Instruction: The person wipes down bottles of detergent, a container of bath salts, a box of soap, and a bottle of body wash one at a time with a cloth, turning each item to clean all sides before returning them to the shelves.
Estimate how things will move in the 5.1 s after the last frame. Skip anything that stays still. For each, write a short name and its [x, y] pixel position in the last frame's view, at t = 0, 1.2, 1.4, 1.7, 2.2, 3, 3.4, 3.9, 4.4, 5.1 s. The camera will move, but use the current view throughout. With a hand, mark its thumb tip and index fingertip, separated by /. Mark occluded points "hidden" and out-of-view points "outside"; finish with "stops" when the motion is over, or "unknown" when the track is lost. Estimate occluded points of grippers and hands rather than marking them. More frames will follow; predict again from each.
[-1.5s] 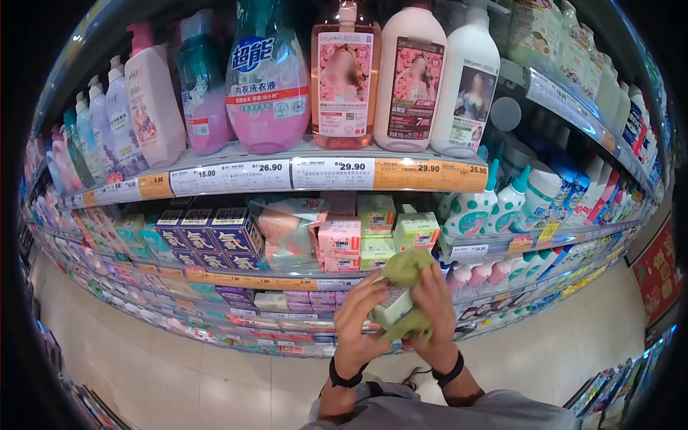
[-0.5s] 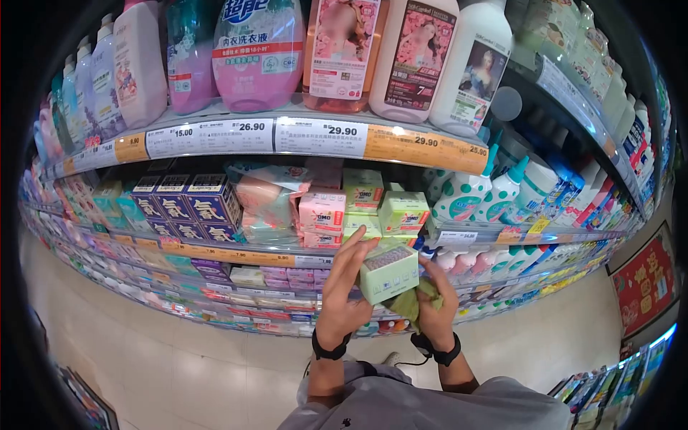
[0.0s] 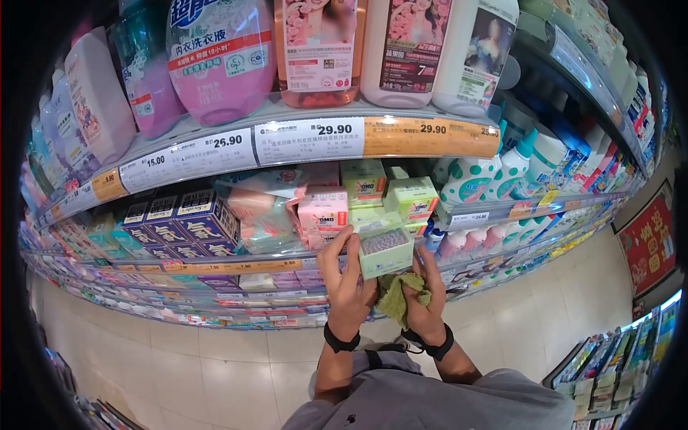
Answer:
green cleaning cloth: [399, 296] [390, 278] [391, 277] [421, 280] [529, 163] [510, 134] [503, 132] [522, 134] [557, 256] [338, 323]
light green soap box: [386, 253] [372, 203] stops
white pump bottle with portrait label: [477, 52] [477, 52] [477, 52] [477, 52] [477, 52] [474, 26] [487, 25] [481, 27] [468, 238] [344, 249]
left hand: [371, 264]/[356, 233] [371, 240]/[356, 232] [373, 242]/[360, 232] [373, 239]/[361, 231] [477, 189]/[459, 137] [547, 120]/[490, 73] [561, 122]/[511, 90] [550, 140]/[493, 61] [567, 332]/[372, 137] [291, 336]/[323, 245]
right hand: [404, 284]/[418, 245] [395, 270]/[398, 226] [391, 272]/[390, 228] [430, 276]/[429, 247] [542, 143]/[538, 99] [522, 98]/[491, 67] [514, 101]/[495, 71] [516, 109]/[526, 58] [532, 264]/[564, 222] [359, 367]/[330, 381]

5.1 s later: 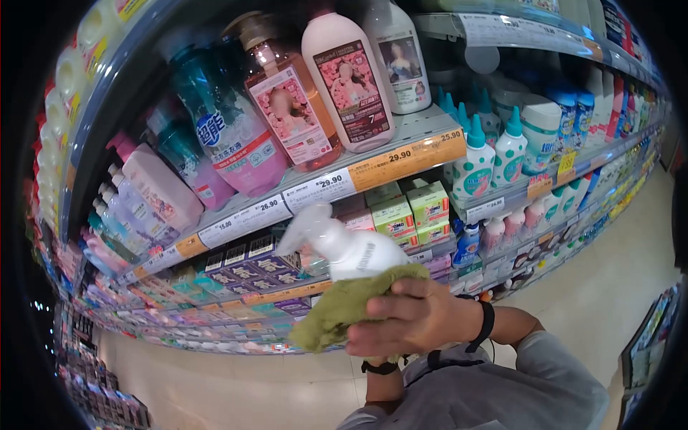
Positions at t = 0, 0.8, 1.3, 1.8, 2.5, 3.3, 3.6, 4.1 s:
green cleaning cloth: [349, 304] [496, 248] [547, 214] [487, 275] [466, 279] [491, 250] [501, 245] hidden
white pump bottle with portrait label: [363, 258] [464, 274] [506, 257] [427, 267] [413, 276] [416, 272] [442, 216] [440, 122]
left hand: [325, 318]/[352, 258] [455, 298]/[444, 256] [523, 305]/[488, 258] [441, 319]/[411, 278] [416, 320]/[402, 296] [454, 277]/[412, 243] [444, 199]/[408, 154] [448, 139]/[392, 86]
right hand: [372, 337]/[342, 341] [485, 276]/[460, 216] [550, 230]/[524, 172] [463, 315]/[463, 258] [430, 324]/[447, 257] [482, 270]/[502, 244] [487, 257]/[494, 201] [477, 198]/[497, 107]

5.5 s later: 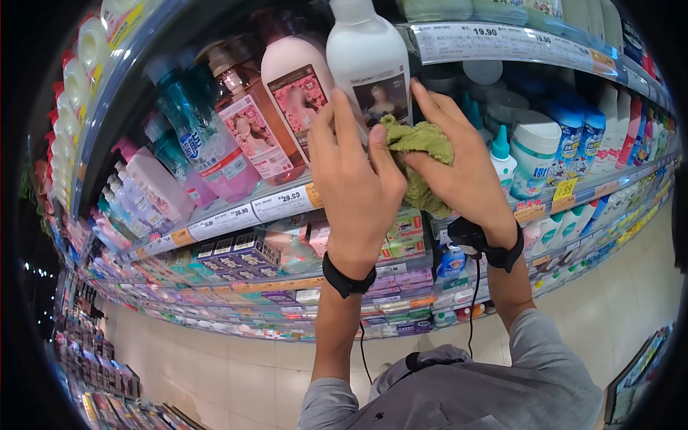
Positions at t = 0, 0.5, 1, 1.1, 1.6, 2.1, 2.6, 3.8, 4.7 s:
green cleaning cloth: [420, 156] [424, 144] [427, 142] [425, 145] [367, 181] [367, 188] [370, 191] [412, 282] [398, 297]
pale pink bottle with maroon pump: [298, 97] [298, 97] [298, 97] [298, 97] [298, 97] [299, 102] [302, 102] [286, 292] [378, 309]
left hand: [375, 135]/[341, 96] [396, 142]/[375, 105] [399, 140]/[390, 113] [399, 145]/[389, 117] [335, 168]/[286, 132] [331, 181]/[282, 145] [335, 172]/[287, 149] [285, 323]/[280, 265] [400, 329]/[382, 298]
right hand: [410, 154]/[416, 86] [413, 146]/[414, 98] [415, 141]/[412, 96] [418, 142]/[415, 101] [361, 180]/[359, 167] [357, 178]/[354, 164] [363, 179]/[367, 174] [413, 283]/[419, 260] [403, 307]/[396, 279]

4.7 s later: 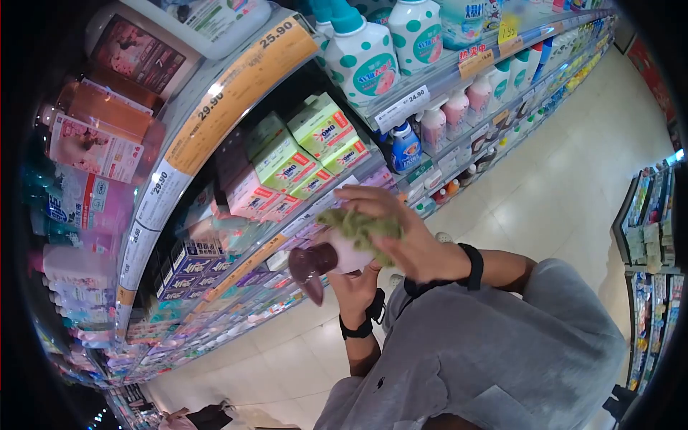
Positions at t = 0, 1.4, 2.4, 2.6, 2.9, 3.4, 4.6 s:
green cleaning cloth: [360, 227] [418, 351] [392, 209] [380, 207] [340, 246] [349, 250] [199, 206]
pale pink bottle with maroon pump: [346, 250] [394, 234] [340, 243] [337, 241] [305, 258] [261, 292] [115, 153]
left hand: [385, 258]/[346, 229] [409, 249]/[365, 221] [347, 246]/[320, 229] [350, 251]/[324, 230] [357, 260]/[315, 236] [288, 311]/[243, 280] [120, 174]/[70, 220]
right hand: [373, 237]/[347, 204] [400, 354]/[415, 341] [394, 220]/[385, 204] [387, 216]/[373, 193] [353, 293]/[325, 259] [360, 278]/[337, 263] [206, 196]/[105, 98]

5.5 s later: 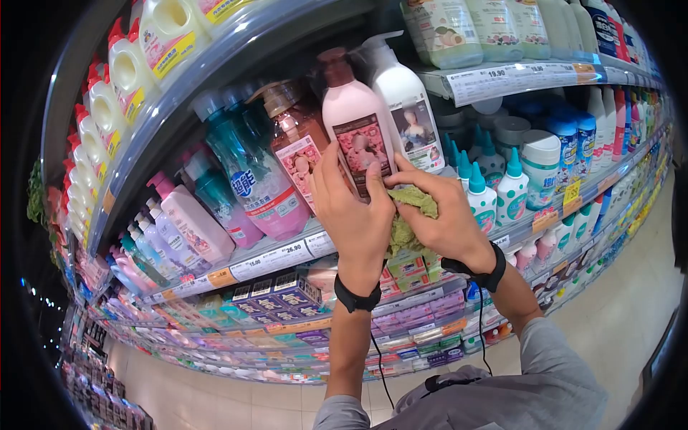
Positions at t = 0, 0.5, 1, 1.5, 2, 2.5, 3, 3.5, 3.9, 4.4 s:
green cleaning cloth: [410, 215] [405, 212] [395, 232] [351, 234] [356, 245] [346, 312] [343, 353] [346, 348] [353, 348] [401, 350]
clear amber bottle with gold pump: [302, 156] [302, 156] [302, 156] [312, 163] [311, 172] [250, 277] [338, 369] [329, 370] [334, 356] [346, 376]
left hand: [372, 167]/[338, 145] [381, 218]/[378, 191] [345, 221]/[322, 193] [331, 234]/[316, 201] [318, 242]/[295, 225] [272, 288]/[224, 264] [362, 365]/[331, 337] [377, 367]/[330, 345] [355, 360]/[325, 347] [374, 398]/[352, 351]
right hand: [401, 208]/[394, 179] [396, 218]/[396, 199] [388, 221]/[387, 207] [341, 227]/[346, 219] [349, 237]/[349, 223] [345, 320]/[332, 296] [356, 370]/[333, 336] [367, 381]/[346, 357] [362, 377]/[351, 353] [399, 350]/[389, 346]

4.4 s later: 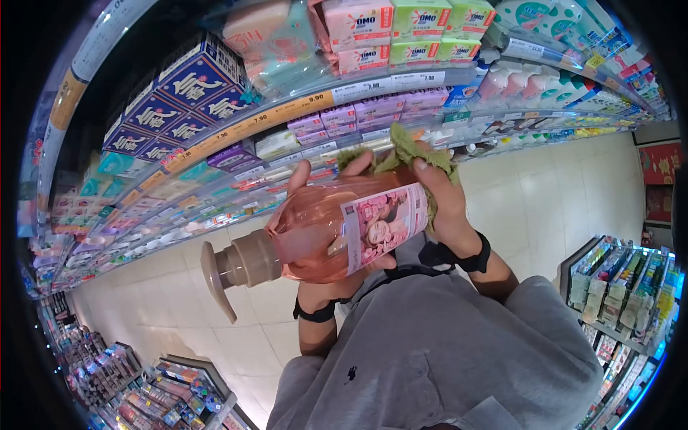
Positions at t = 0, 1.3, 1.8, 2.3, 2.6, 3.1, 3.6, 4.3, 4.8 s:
green cleaning cloth: [419, 159] [455, 121] [361, 82] [222, 147] [225, 139] [324, 111] outside hidden hidden
clear amber bottle with gold pump: [344, 228] [406, 135] [338, 162] [279, 176] [246, 185] [177, 60] hidden hidden hidden
left hand: [406, 265]/[335, 163] [414, 185]/[341, 144] [381, 202]/[361, 149] [328, 225]/[310, 150] [306, 203]/[294, 149] [205, 113]/[170, 60] unknown
right hand: [419, 159]/[390, 151] [472, 121]/[437, 103] [433, 102]/[331, 61] [238, 215]/[206, 165] [245, 181]/[190, 136] [316, 134]/outside unknown

